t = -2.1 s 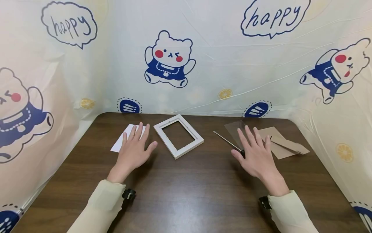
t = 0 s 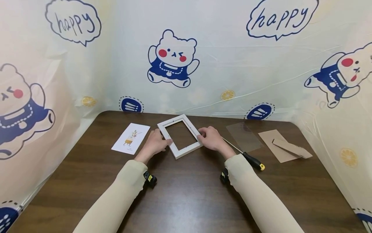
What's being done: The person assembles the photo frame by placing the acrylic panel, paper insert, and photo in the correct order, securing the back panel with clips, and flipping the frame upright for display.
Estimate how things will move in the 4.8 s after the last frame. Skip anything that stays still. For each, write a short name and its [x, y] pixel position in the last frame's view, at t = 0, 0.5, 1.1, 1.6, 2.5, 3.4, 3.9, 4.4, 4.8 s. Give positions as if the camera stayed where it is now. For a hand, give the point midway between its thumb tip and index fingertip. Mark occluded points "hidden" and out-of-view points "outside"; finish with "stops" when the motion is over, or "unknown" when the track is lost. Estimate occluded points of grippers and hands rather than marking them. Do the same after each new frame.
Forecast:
white photo frame: [181, 136] [182, 137] [187, 141] [191, 146] [195, 151] [198, 157] [197, 159] stops
left hand: [161, 138] [163, 138] [167, 139] [170, 140] [174, 146] [177, 150] [177, 153] stops
right hand: [193, 133] [193, 136] [197, 143] [200, 148] [205, 154] [206, 161] [206, 163] stops

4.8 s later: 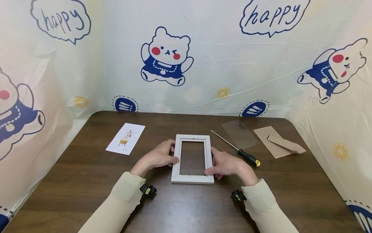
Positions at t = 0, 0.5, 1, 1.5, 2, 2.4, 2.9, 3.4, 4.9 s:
right hand: [201, 163] [201, 163] [206, 152] [222, 133] [235, 124] [235, 126] [235, 134] [234, 137] [237, 132]

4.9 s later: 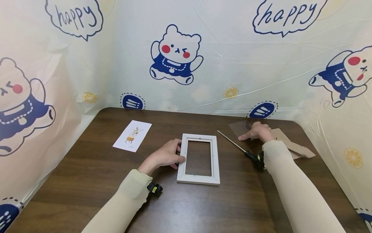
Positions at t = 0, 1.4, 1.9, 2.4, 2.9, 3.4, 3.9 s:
right hand: [244, 133] [245, 131] [246, 131] [246, 129] [247, 129] [250, 129] [251, 129]

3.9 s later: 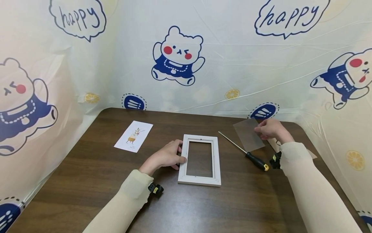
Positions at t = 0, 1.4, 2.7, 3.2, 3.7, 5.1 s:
clear acrylic panel: [249, 135] [252, 133] [243, 130] [235, 133] [227, 135] [209, 144]
right hand: [252, 130] [254, 125] [245, 122] [238, 126] [230, 130] [213, 140]

